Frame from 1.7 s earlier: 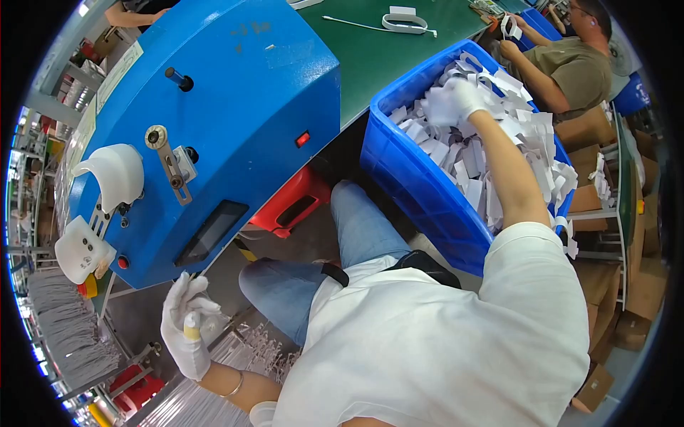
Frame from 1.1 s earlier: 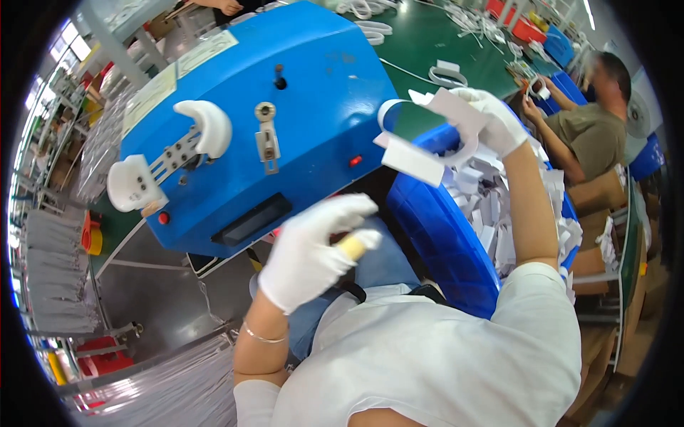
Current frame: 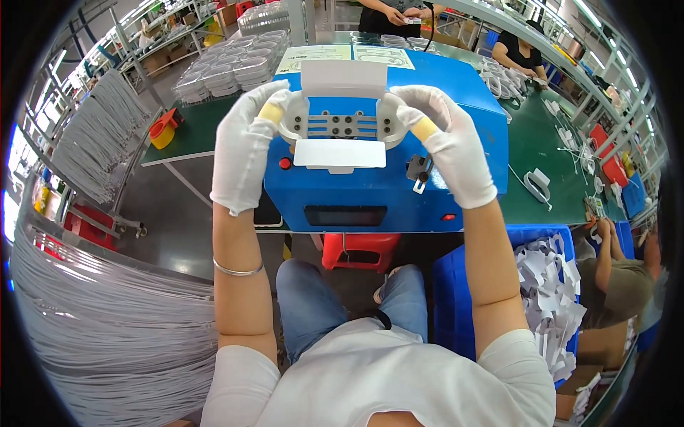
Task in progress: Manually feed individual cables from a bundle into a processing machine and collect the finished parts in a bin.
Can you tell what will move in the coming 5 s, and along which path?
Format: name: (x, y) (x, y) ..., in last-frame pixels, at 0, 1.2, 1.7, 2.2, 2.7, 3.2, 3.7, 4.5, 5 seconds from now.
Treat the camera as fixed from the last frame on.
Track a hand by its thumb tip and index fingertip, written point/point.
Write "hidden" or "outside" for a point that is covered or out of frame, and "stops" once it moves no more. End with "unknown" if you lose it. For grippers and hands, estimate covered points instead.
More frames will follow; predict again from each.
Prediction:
white cable: hidden (89, 287) (243, 239) (472, 208) (394, 232) (484, 282) (453, 240) (541, 213) (557, 200)
left hand: (279, 93)/(287, 88) (82, 275)/(81, 286) (390, 271)/(397, 269) (217, 294)/(215, 298) (335, 383)/(332, 368) (269, 362)/(257, 246) (169, 304)/(186, 307) (238, 157)/(253, 157) (288, 134)/(286, 137)
right hand: (402, 109)/(394, 96) (427, 115)/(415, 87) (214, 299)/(206, 227) (447, 194)/(428, 193) (401, 234)/(384, 232) (516, 284)/(505, 288) (508, 242)/(514, 219) (561, 224)/(556, 224) (576, 210)/(571, 208)

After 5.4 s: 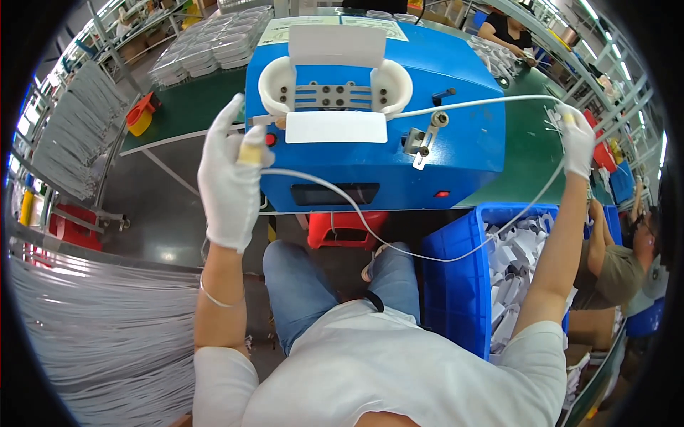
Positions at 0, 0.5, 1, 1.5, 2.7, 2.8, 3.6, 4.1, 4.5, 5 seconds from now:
white cable: (556, 100) (547, 115) (514, 139) (479, 127) (383, 84) (379, 84) (391, 104) (396, 102) (391, 106) (411, 99)
left hand: (261, 126)/(244, 103) (226, 221)/(226, 199) (339, 285)/(349, 270) (354, 299)/(357, 287) (351, 23)/(375, 23) (351, 26)/(374, 28) (313, 57)/(316, 42) (306, 52)/(316, 25) (308, 64)/(315, 42) (309, 61)/(315, 48)
right hand: (565, 110)/(560, 105) (560, 124)/(554, 123) (533, 146)/(531, 152) (522, 148)/(521, 154) (385, 13)/(385, 8) (373, 13)/(372, 7) (374, 68)/(362, 52) (353, 54)/(340, 49) (356, 51)/(344, 42) (333, 51)/(343, 52)

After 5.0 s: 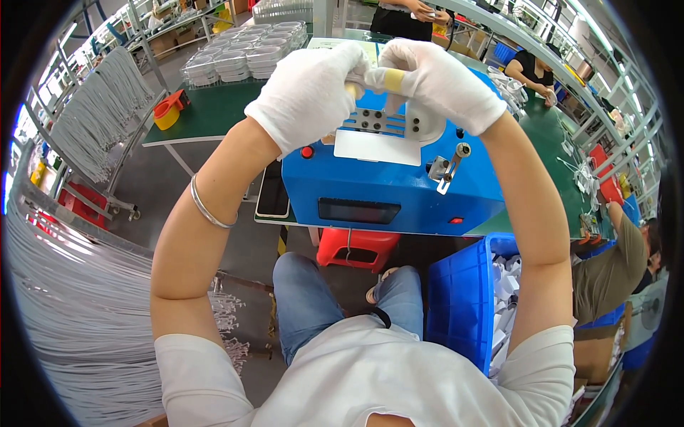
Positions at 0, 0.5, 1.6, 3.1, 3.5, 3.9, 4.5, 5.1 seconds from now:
white paper cable sleeve: (376, 115) (377, 116) (527, 185) stops
white cable: (436, 128) (436, 128) (535, 194) stops
white paper cable sleeve: hidden hidden hidden (381, 333) (363, 305) (361, 307) (365, 303) (368, 303)
left hand: (353, 84)/(360, 73) (309, 114)/(317, 91) (332, 248)/(322, 210) (357, 343)/(360, 333) (340, 311)/(340, 305) (343, 308)/(340, 304) (349, 306)/(347, 300) (355, 309)/(358, 302)
right hand: (376, 78)/(384, 80) (401, 84)/(383, 82) (527, 238)/(523, 233) (398, 310)/(387, 301) (395, 321)/(394, 320) (394, 302)/(392, 301) (383, 300)/(380, 298) (384, 300)/(382, 298)

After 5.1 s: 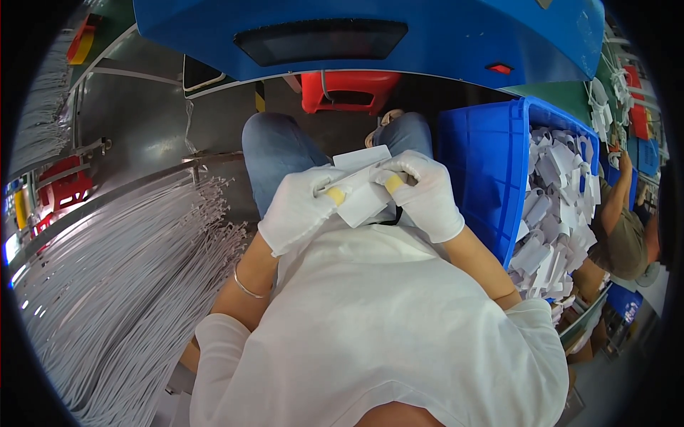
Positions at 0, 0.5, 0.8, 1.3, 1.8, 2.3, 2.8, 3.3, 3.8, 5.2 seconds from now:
white paper cable sleeve: (361, 185) (373, 145) (398, 153) hidden hidden hidden hidden hidden hidden hidden
left hand: (342, 195)/(346, 181) (335, 186)/(351, 159) (260, 353)/(185, 60) unknown
right hand: (383, 177)/(381, 174) (421, 139)/(432, 115) (492, 128)/(517, 97) unknown

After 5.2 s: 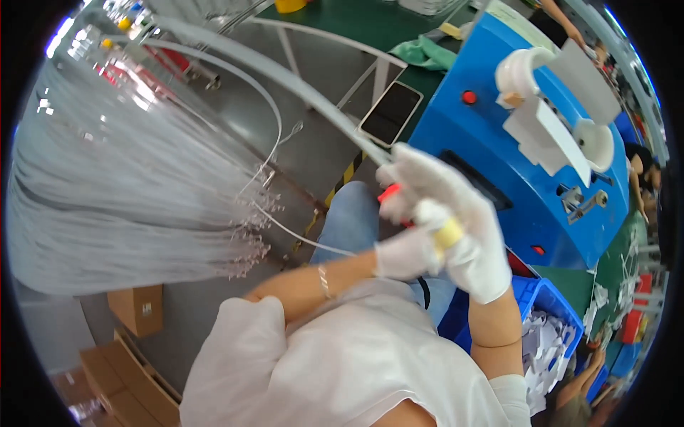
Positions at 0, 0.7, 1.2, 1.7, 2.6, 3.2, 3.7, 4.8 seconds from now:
white cable: (383, 162) (572, 307) (589, 283) (604, 257) (636, 229) (617, 244) (598, 223) (579, 163)
left hand: (456, 259)/(458, 255) (184, 126)/(201, 158) (532, 139)/(528, 153) (499, 68)/(496, 68) (419, 81)/(410, 40) (431, 263)/(434, 264) (414, 273)/(419, 265) (585, 149)/(597, 149)
right hand: (434, 209)/(411, 159) (573, 308)/(566, 289) (575, 289)/(569, 288) (591, 270)/(589, 272) (624, 230)/(620, 228) (616, 269)/(612, 272) (613, 258)/(606, 261) (630, 180)/(630, 180)

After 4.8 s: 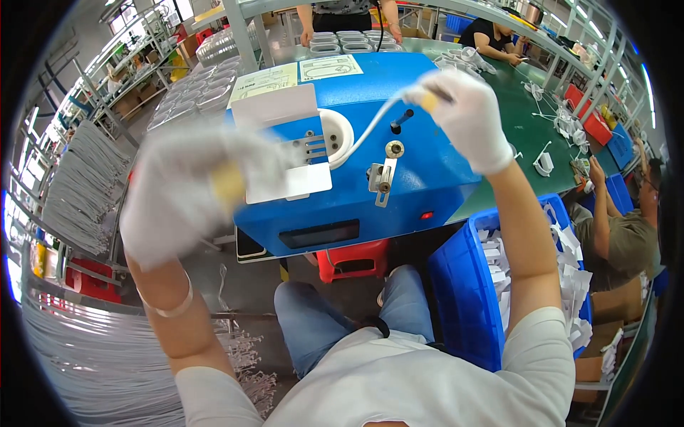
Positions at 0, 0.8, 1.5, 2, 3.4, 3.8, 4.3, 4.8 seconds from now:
white paper cable sleeve: (282, 146) (284, 150) (288, 151) (285, 150) (285, 149) (288, 153) (349, 322) (393, 318)
white cable: (358, 144) (238, 165) (346, 147) (340, 146) (342, 148) (350, 150) (337, 298) (395, 297)
left hand: (275, 184)/(291, 164) (221, 132)/(231, 125) (253, 122)/(254, 103) (264, 127)/(263, 102) (226, 169)/(221, 144) (291, 209)/(301, 168) (329, 306)/(324, 294) (382, 304)/(381, 288)
right hand: (413, 92)/(416, 91) (324, 122)/(310, 113) (286, 80)/(285, 93) (299, 113)/(289, 112) (301, 125)/(296, 108) (308, 122)/(304, 114) (360, 301)/(351, 291) (409, 308)/(413, 298)

